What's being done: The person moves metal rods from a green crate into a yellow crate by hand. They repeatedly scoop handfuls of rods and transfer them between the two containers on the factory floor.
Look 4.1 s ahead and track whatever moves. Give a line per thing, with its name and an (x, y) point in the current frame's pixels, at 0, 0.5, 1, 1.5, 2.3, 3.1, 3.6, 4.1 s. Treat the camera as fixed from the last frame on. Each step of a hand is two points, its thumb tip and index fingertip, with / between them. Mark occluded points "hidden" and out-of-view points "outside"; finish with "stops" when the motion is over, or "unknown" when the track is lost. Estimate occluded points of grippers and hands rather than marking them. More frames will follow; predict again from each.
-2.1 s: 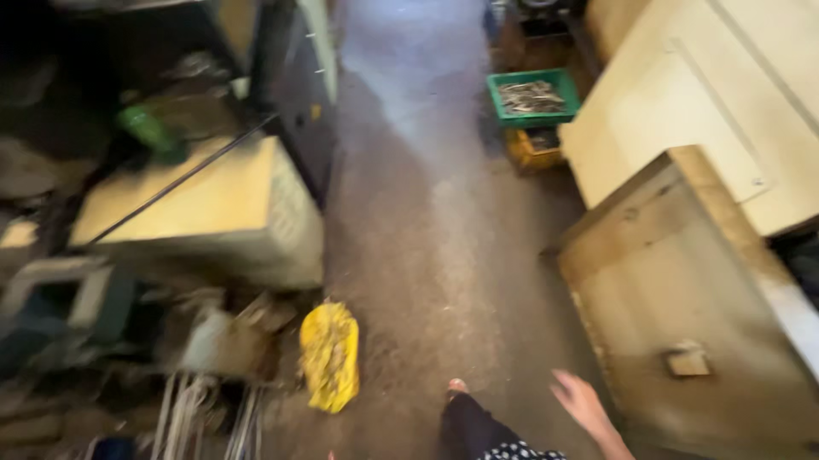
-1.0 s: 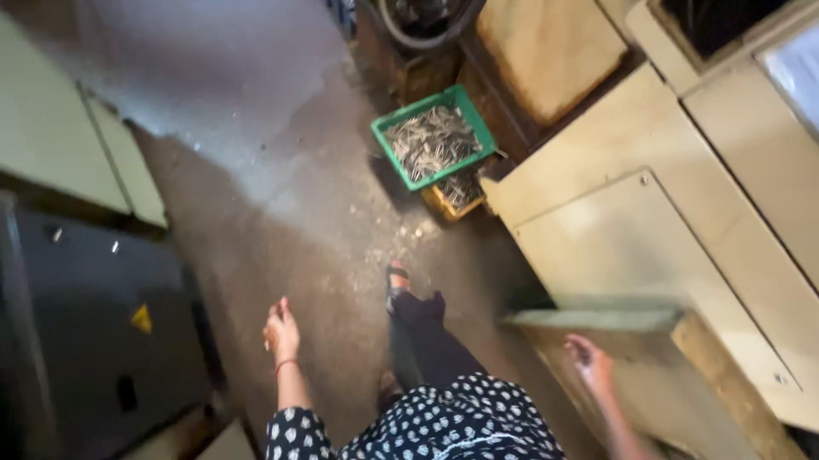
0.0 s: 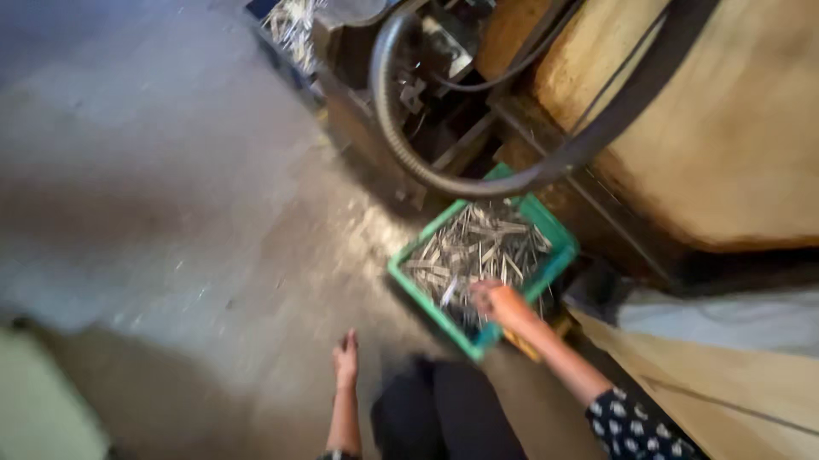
green plastic crate of metal rods: (482, 261) (482, 261) (482, 261) (482, 261) (471, 256) (457, 257) stops
yellow plastic crate of metal rods: (531, 326) (531, 326) (531, 326) (531, 326) (546, 328) (530, 330) (506, 292) (506, 292)
left hand: (358, 317)/(354, 322) (387, 282)/(378, 271) (372, 289)/(365, 291) (385, 287)/(378, 280) (381, 295)/(391, 296) (355, 285)/(358, 287) (346, 249)/(329, 235) (365, 278)/(382, 279)
right hand: (476, 305)/(469, 289) (522, 305)/(525, 296) (557, 335)/(564, 326) (566, 338)/(573, 335) (558, 340)/(557, 337) (535, 356)/(533, 349) (549, 368)/(555, 368) (556, 256)/(562, 253)

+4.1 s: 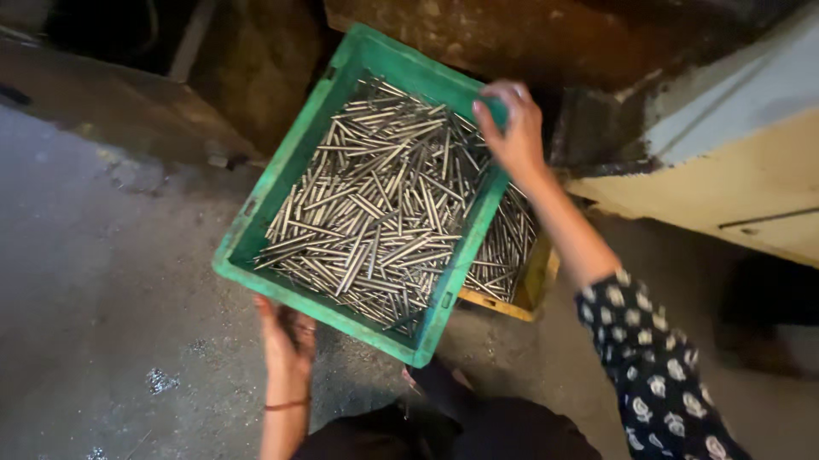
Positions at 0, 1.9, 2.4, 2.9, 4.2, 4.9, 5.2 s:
green plastic crate of metal rods: (371, 198) (303, 371) (276, 360) (246, 360) stops
right hand: (481, 109)/(487, 100) (346, 325)/(344, 313) (287, 275)/(285, 261) (444, 233)/(431, 216) (494, 286)/(483, 277) (335, 355)/(326, 329) (438, 312)/(429, 300)

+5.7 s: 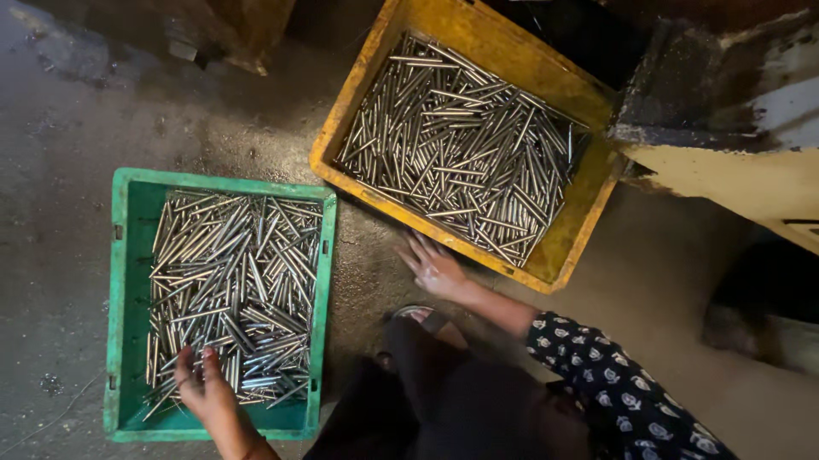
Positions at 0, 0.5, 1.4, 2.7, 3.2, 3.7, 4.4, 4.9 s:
left hand: (204, 339)/(181, 333) (259, 304)/(255, 293) (176, 353)/(165, 346) (266, 295)/(237, 281) (267, 301)/(248, 288) (281, 302)/(265, 287) (173, 375)/(152, 374) (167, 417)/(140, 416)
right hand: (410, 278)/(387, 239) (441, 286)/(439, 272) (427, 257)/(420, 235) (424, 263)/(428, 254) (421, 250)/(421, 243) (403, 257)/(402, 245) (514, 107)/(498, 78) (408, 176)/(389, 169)

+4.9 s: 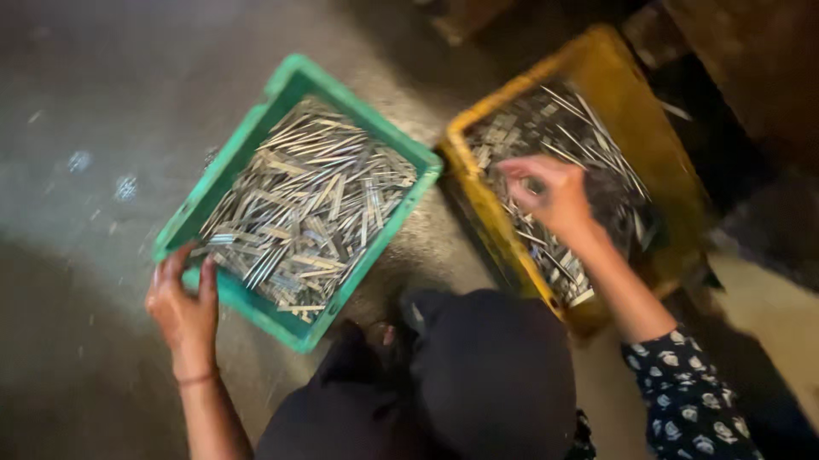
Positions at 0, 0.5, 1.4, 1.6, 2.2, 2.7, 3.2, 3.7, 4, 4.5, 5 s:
bundle of metal rods: hidden hidden hidden (337, 223) (305, 274) (325, 288) (322, 295) (323, 284) (323, 289) (315, 293) (314, 294)
left hand: (211, 258)/(193, 244) (279, 255)/(267, 249) (272, 250)/(282, 239) (276, 248)/(290, 233) (263, 258)/(278, 255) (332, 260)/(338, 259) (314, 269)/(324, 264) (300, 265)/(315, 258) (304, 261)/(315, 258) (300, 272)/(310, 259) (289, 273)/(312, 268)
right hand: (511, 179)/(501, 164) (352, 211)/(332, 210) (369, 232)/(368, 216) (357, 225)/(361, 214) (310, 242)/(310, 228) (344, 238)/(344, 228) (286, 233)/(282, 228) (305, 248)/(297, 244) (308, 246)/(304, 237) (301, 220)/(302, 209) (290, 257)/(275, 247)

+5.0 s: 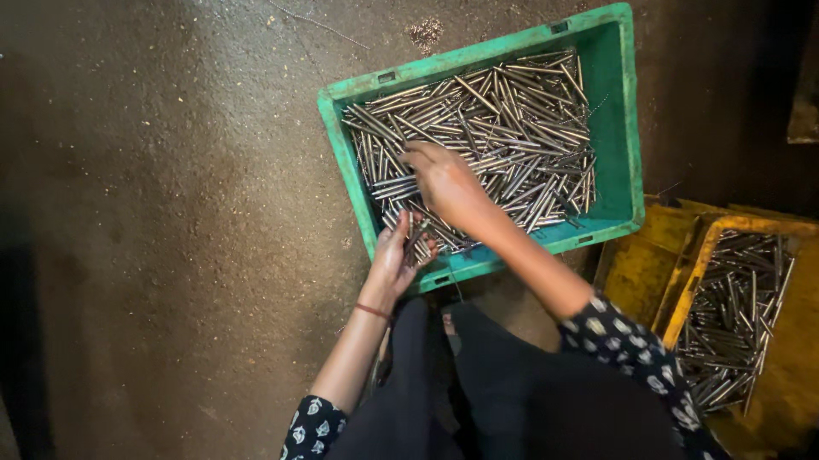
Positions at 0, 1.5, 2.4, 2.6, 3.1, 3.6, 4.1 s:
bundle of metal rods: (411, 238) (400, 243) (383, 230) (375, 233) (359, 246) (367, 244) (369, 226)
left hand: (403, 201)/(425, 211) (415, 215)/(414, 225) (372, 206)/(386, 193) (373, 207)/(377, 198) (356, 216)/(361, 219) (364, 214)/(366, 215) (365, 219)/(380, 201)
right hand: (412, 184)/(403, 162) (368, 131)/(379, 105) (408, 193)/(406, 175) (402, 199)/(397, 189) (381, 167)/(379, 159) (413, 218)/(401, 189) (383, 247)/(395, 224)

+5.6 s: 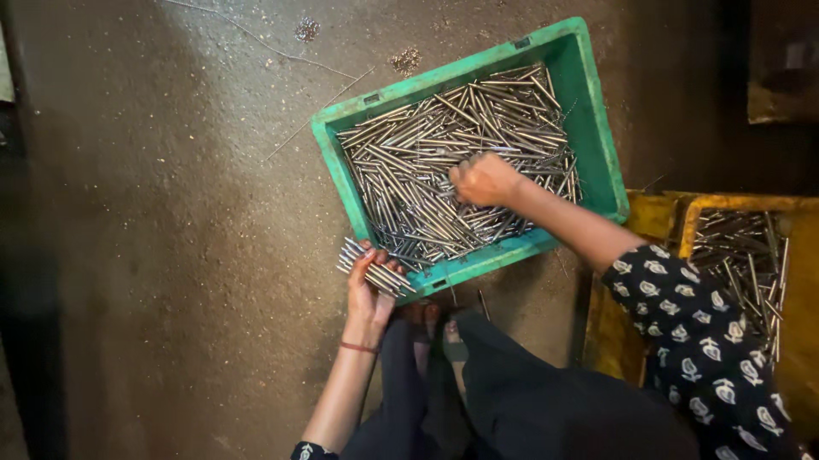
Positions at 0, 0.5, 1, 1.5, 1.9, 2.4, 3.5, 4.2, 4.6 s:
bundle of metal rods: (375, 268) (392, 259) (398, 247) (397, 246) (414, 248) (412, 257) (381, 237) hidden hidden
small handful of metal rods: hidden (535, 132) (500, 292) (528, 294) (530, 226) (514, 211) hidden hidden hidden
left hand: (371, 245)/(369, 236) (388, 233)/(386, 228) (396, 219)/(395, 216) (403, 219)/(399, 215) (421, 217)/(420, 213) (417, 227)/(415, 225) (397, 211)/(395, 214) (643, 240)/(621, 205) (424, 195)/(432, 196)
right hand: (454, 196)/(467, 177) (515, 122)/(510, 125) (484, 298)/(502, 295) (522, 283)/(518, 279) (505, 200)/(504, 210) (504, 216)/(485, 164) (532, 215)/(541, 202) (807, 311)/(818, 286) (512, 226)/(511, 226)

